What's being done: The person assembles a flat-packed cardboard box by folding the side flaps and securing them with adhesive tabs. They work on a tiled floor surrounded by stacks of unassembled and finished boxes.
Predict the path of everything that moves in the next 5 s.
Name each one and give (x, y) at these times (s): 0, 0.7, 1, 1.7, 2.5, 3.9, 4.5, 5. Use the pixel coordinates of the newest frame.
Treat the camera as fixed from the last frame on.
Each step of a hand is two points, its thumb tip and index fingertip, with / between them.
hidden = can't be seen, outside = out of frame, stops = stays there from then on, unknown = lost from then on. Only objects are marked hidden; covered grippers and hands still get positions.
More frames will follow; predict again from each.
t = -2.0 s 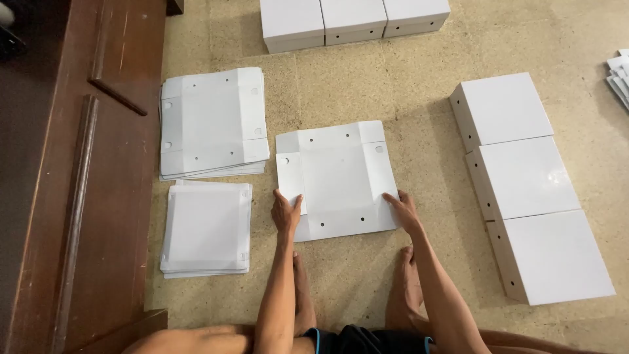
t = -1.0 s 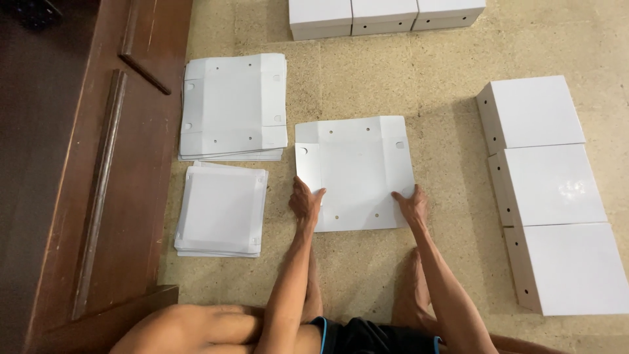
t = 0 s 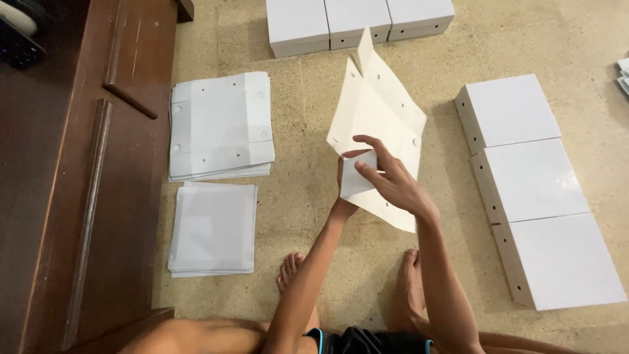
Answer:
white and grey cardboard box blank: (378, 136) (362, 171) (349, 171) (342, 168) (341, 167) (341, 165) (345, 172) (344, 176)
left hand: (344, 147)/(357, 144) (310, 185)/(317, 186) (306, 202)/(307, 195) (319, 216)/(313, 200) (340, 222)/(329, 201) (320, 199)/(313, 202) (322, 192)/(311, 199) (315, 193)/(310, 196)
right hand: (357, 164)/(352, 138) (317, 215)/(319, 211) (350, 204)/(348, 199) (380, 208)/(407, 194) (350, 226)/(357, 205) (368, 204)/(367, 199) (378, 185)/(380, 192) (376, 188)/(390, 187)

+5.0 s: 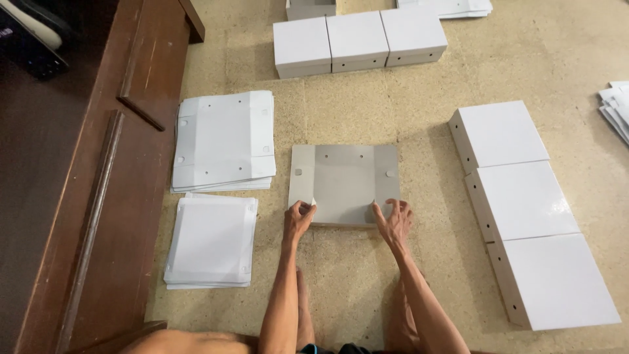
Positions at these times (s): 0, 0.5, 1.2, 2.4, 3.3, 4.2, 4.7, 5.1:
white and grey cardboard box blank: (344, 191) (340, 195) (346, 206) (344, 207) stops
left hand: (316, 207)/(311, 210) (321, 209)/(303, 201) (320, 221)/(313, 203) (318, 223)/(314, 204) (315, 205)/(296, 196) (352, 248)/(340, 240) (337, 271)/(337, 250) (339, 262)/(334, 250)
right hand: (375, 204)/(388, 203) (374, 205)/(379, 203) (380, 226)/(377, 202) (381, 224)/(375, 202) (376, 210)/(391, 185) (353, 247)/(351, 243) (366, 264)/(355, 243) (367, 265)/(355, 241)

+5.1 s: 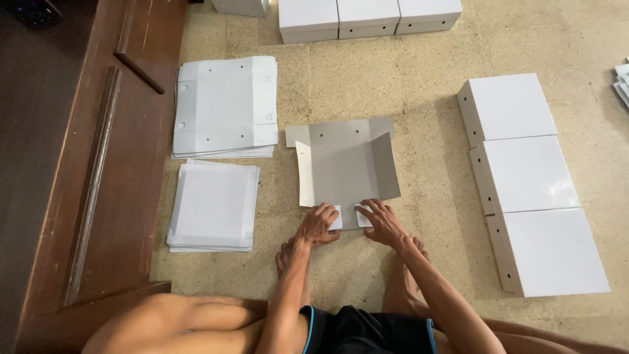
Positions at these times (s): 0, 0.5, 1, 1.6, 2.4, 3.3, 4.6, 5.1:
left hand: (340, 230)/(335, 218) (335, 191)/(328, 189) (331, 205)/(334, 201) (330, 201)/(334, 177) (348, 209)/(346, 187) (348, 209)/(347, 188) (347, 206)/(337, 185) (324, 190)/(308, 175)
right hand: (367, 233)/(357, 210) (367, 198)/(363, 190) (369, 200)/(362, 194) (370, 187)/(361, 177) (350, 206)/(354, 185) (348, 208)/(352, 186) (362, 194)/(367, 180) (376, 183)/(400, 170)

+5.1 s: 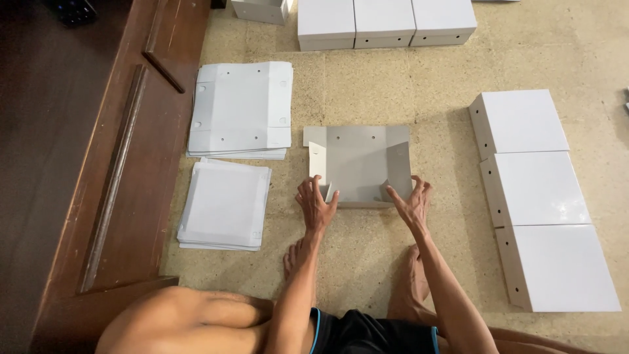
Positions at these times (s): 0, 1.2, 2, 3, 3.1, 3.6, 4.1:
left hand: (337, 192)/(321, 178) (336, 204)/(330, 189) (333, 200)/(322, 194) (331, 195)/(326, 193) (328, 192)/(323, 192) (324, 195)/(321, 188) (323, 195)/(320, 191)
right hand: (388, 188)/(412, 178) (388, 208)/(392, 208) (378, 183)/(391, 174) (334, 211)/(332, 203) stops

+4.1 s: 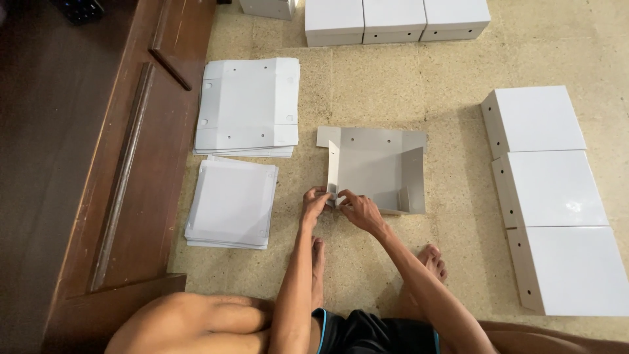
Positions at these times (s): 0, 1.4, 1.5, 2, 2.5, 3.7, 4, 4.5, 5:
left hand: (331, 195)/(327, 190) (338, 198)/(330, 192) (338, 199)/(330, 193) (339, 199)/(332, 193) (339, 198)/(333, 194) (356, 193)/(349, 179) (363, 210)/(364, 208) (363, 199)/(359, 206) (362, 197)/(360, 204)
right hand: (342, 209)/(338, 198) (344, 210)/(339, 199) (344, 211)/(339, 200) (345, 212)/(338, 200) (343, 212)/(337, 201) (382, 210)/(384, 211) (401, 218)/(400, 216) (390, 218)/(386, 212) (389, 216)/(387, 210)

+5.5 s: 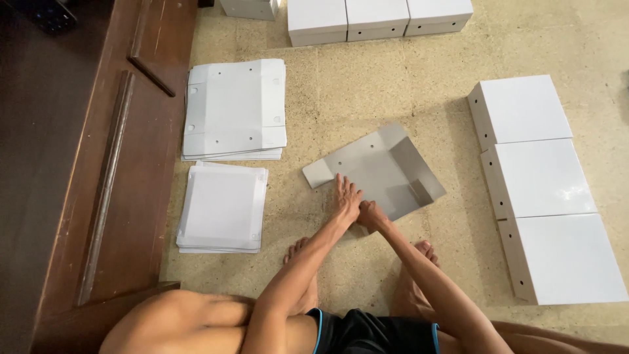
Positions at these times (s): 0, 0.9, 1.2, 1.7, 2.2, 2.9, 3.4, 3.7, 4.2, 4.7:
white and grey cardboard box blank: (376, 180) (369, 185) (366, 185) (366, 185) (371, 189) (361, 182) (362, 182) (362, 182) (361, 181) (368, 171)
left hand: (353, 200)/(356, 197) (362, 220)/(363, 223) (358, 218)/(358, 219) (357, 216)/(357, 217) (356, 217)/(357, 218) (343, 209)/(345, 213) (343, 211)/(343, 216) (343, 211)/(342, 215) (344, 210)/(343, 212) (344, 197)/(350, 185)
right hand: (359, 218)/(360, 210) (374, 228)/(375, 220) (367, 228)/(369, 221) (365, 228)/(368, 219) (366, 232)/(367, 222) (381, 219)/(378, 215) (380, 219)/(376, 214) (381, 219)/(376, 214) (380, 217)/(376, 212) (366, 213)/(364, 206)

